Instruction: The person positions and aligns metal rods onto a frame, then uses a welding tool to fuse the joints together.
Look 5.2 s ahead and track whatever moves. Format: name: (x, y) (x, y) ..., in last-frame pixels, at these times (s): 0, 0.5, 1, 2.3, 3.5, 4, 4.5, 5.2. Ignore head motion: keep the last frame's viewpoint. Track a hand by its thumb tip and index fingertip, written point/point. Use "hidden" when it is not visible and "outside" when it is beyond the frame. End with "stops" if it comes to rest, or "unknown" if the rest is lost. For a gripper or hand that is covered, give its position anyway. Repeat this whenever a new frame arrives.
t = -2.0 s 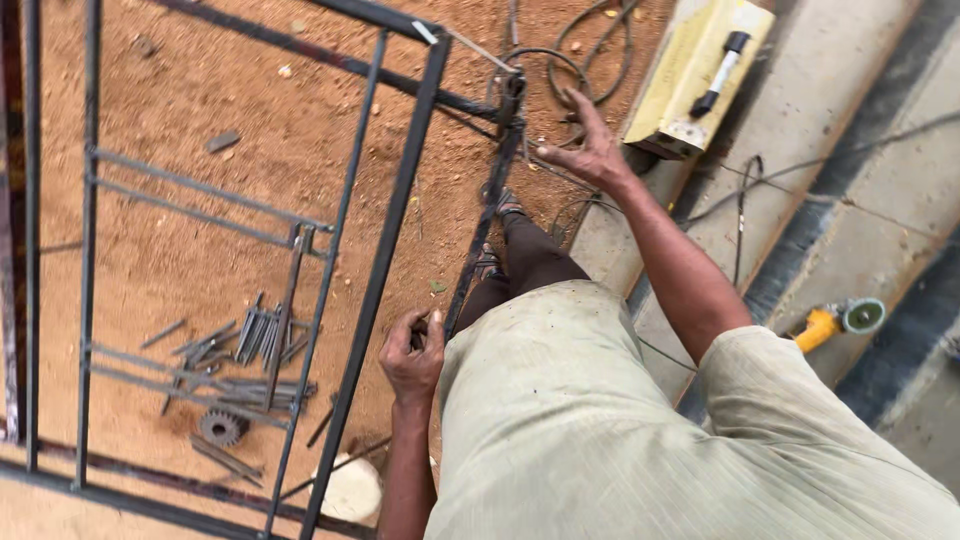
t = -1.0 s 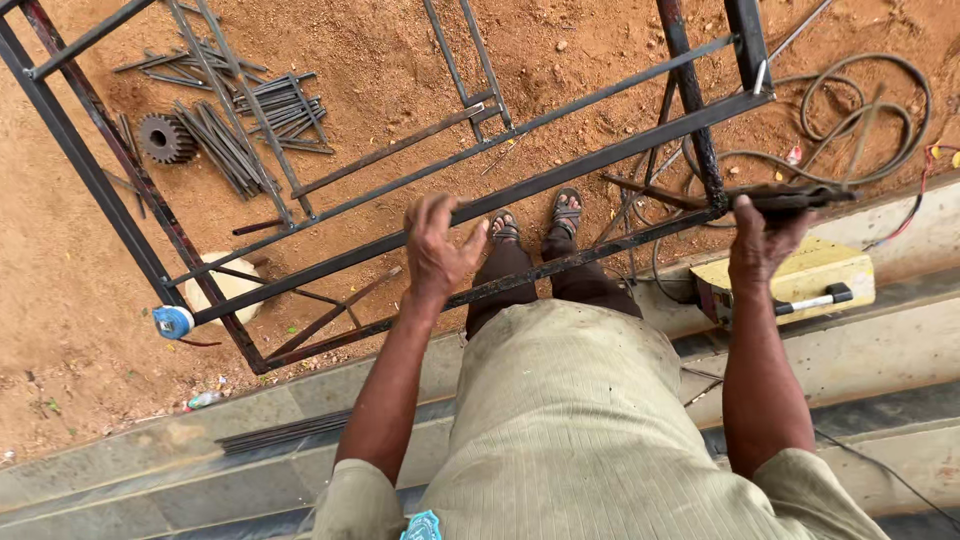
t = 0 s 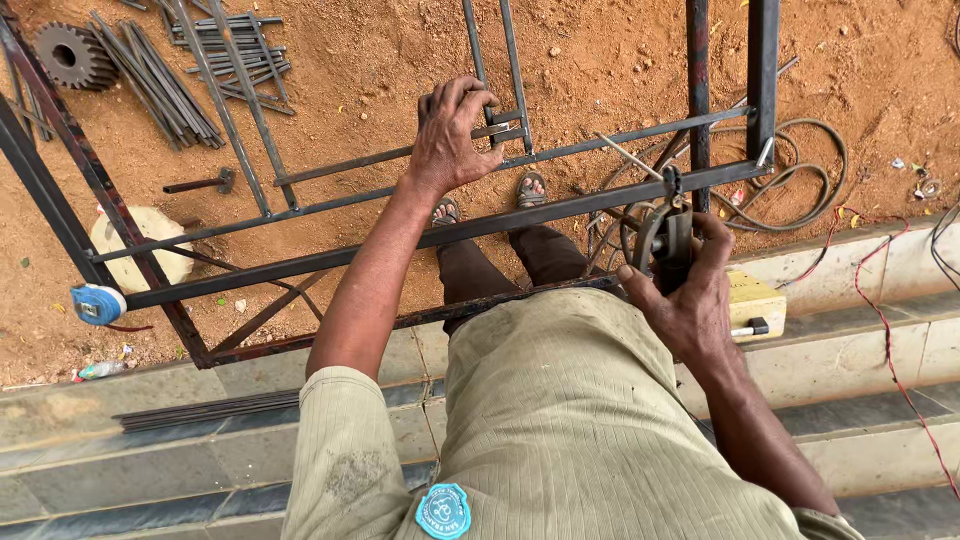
welding electrode holder: (670, 237) (675, 241) (676, 241) (728, 215) (743, 189) (743, 193) (732, 189) (607, 209)
right hand: (624, 272)/(693, 218) (625, 269)/(695, 226) (629, 266)/(697, 226) (677, 227)/(774, 197) (685, 202)/(779, 172) (689, 205)/(787, 178) (676, 205)/(770, 172) (571, 242)/(634, 171)

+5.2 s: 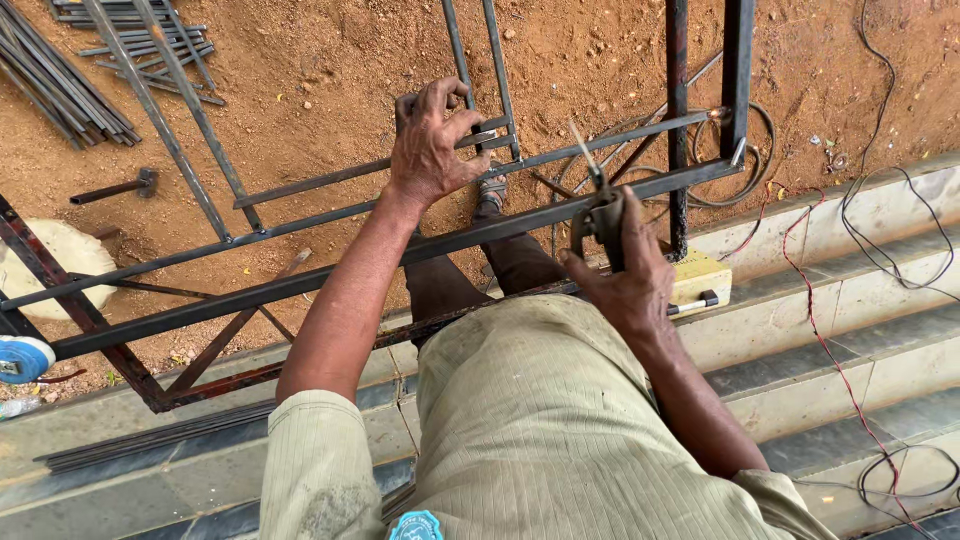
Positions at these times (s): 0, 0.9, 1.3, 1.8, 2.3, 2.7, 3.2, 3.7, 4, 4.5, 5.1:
welding electrode holder: (606, 222) (544, 225) (542, 226) (542, 225) (561, 220) (548, 216) (548, 214) (546, 217) (545, 226) (541, 226) (546, 221)
right hand: (570, 255)/(636, 186) (517, 267)/(556, 190) (516, 266)/(556, 189) (515, 266)/(555, 188) (525, 256)/(579, 182) (517, 254)/(564, 178) (519, 255)/(564, 179) (518, 258)/(559, 183) (517, 267)/(556, 191) (515, 266)/(553, 189) (520, 261)/(569, 190)

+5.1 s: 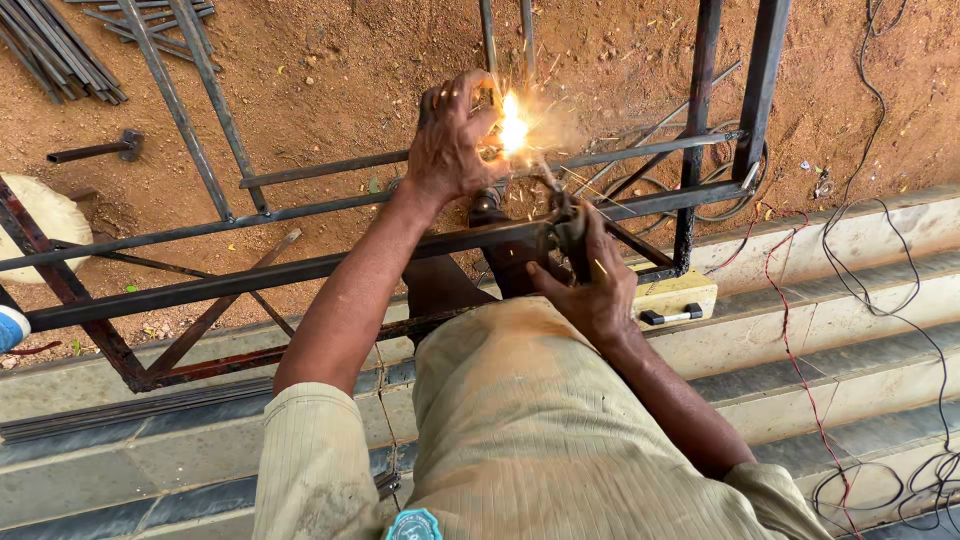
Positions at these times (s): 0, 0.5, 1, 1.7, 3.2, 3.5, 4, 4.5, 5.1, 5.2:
welding electrode holder: (569, 229) (658, 233) (625, 209) (582, 226) (565, 226) (564, 229) stops
left hand: (513, 156)/(495, 119) (387, 253)/(371, 266) (453, 299)/(457, 293) (439, 182)/(423, 166) (396, 163)/(393, 156) stops
right hand: (537, 267)/(597, 201) (604, 253)/(679, 203) (581, 250)/(648, 183) (546, 265)/(605, 187) (536, 263)/(586, 188) (535, 265)/(583, 191) stops

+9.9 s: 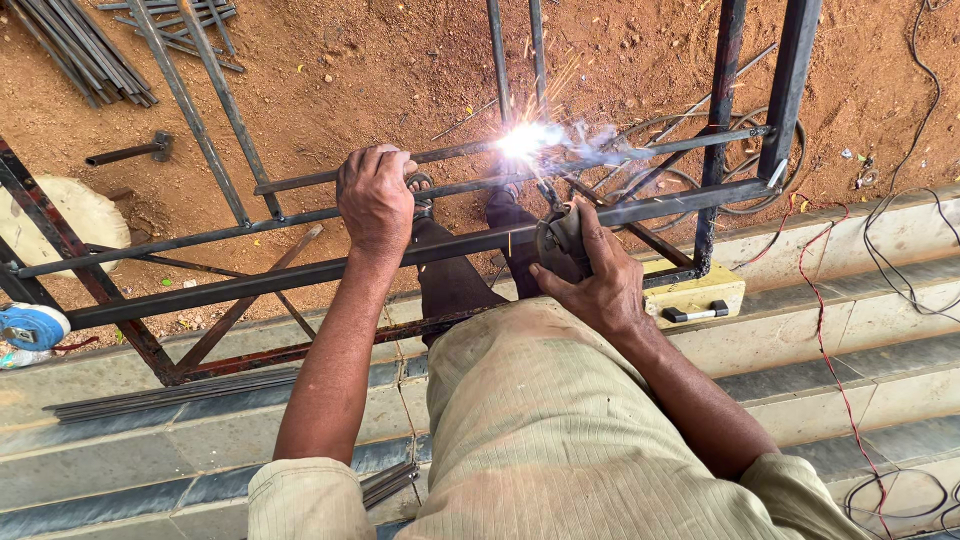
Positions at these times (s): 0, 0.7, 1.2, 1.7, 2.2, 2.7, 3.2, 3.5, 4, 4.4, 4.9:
welding electrode holder: (564, 237) (601, 226) (595, 228) (600, 225) (601, 225) (610, 221) (619, 221) (625, 221) (633, 223) (639, 223) (584, 254)
metal bar with forked end: (390, 164) (393, 163) (393, 163) (394, 163) (395, 162) (396, 162) (396, 162) (395, 161) (392, 163) (393, 238) (361, 380)
left hand: (409, 161)/(404, 161) (405, 159)/(404, 162) (406, 160)/(402, 162) (408, 163)/(403, 162) (401, 166)/(401, 154) (398, 168)/(402, 151) (394, 168)/(402, 150) (392, 169)/(404, 151) (395, 167)/(395, 148) (384, 248)/(380, 250) (366, 410)/(388, 408)
right hand: (535, 272)/(581, 196) (559, 262)/(619, 188) (553, 269)/(614, 192) (557, 263)/(619, 198) (558, 263)/(618, 198) (564, 259)/(626, 196) (573, 256)/(635, 197) (576, 256)/(640, 199) (585, 254)/(650, 201) (587, 253)/(655, 203) (556, 295)/(590, 238)

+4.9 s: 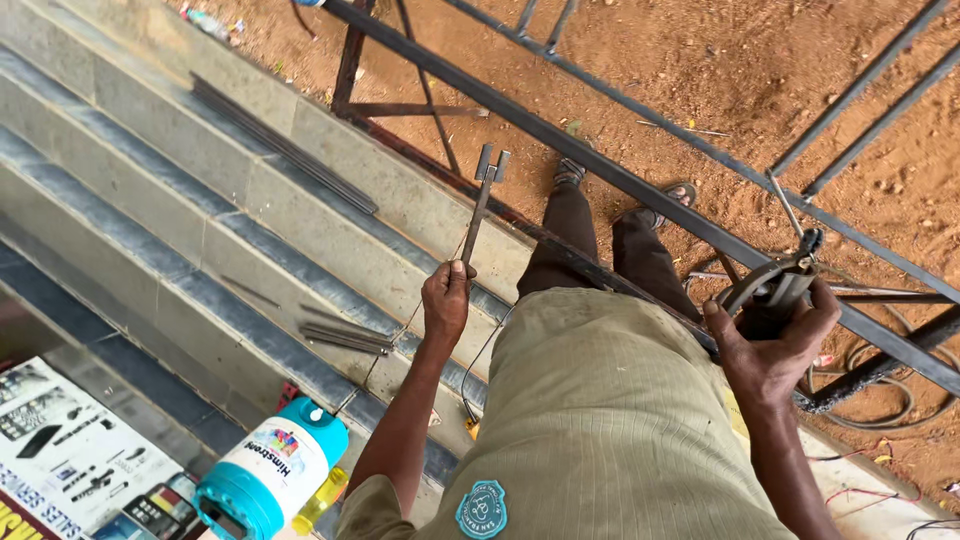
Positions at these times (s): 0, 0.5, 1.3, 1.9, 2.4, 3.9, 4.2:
welding electrode holder: (777, 293) (668, 308) (596, 323) (583, 316) (581, 309) (699, 362) (752, 394)
metal bar with forked end: (473, 237) (406, 247) (398, 252) (402, 238) (407, 237) (470, 210) (545, 186)
left hand: (458, 260)/(470, 276) (402, 268)/(405, 267) (397, 254)/(399, 256) (396, 244)/(403, 250) (395, 248)/(409, 269) (475, 223)/(465, 204) (538, 196)/(541, 177)
right hand: (708, 306)/(801, 284) (617, 325)/(692, 289) (550, 331)/(617, 304) (538, 325)/(602, 299) (538, 318)/(601, 292) (634, 352)/(743, 354) (684, 375)/(776, 396)

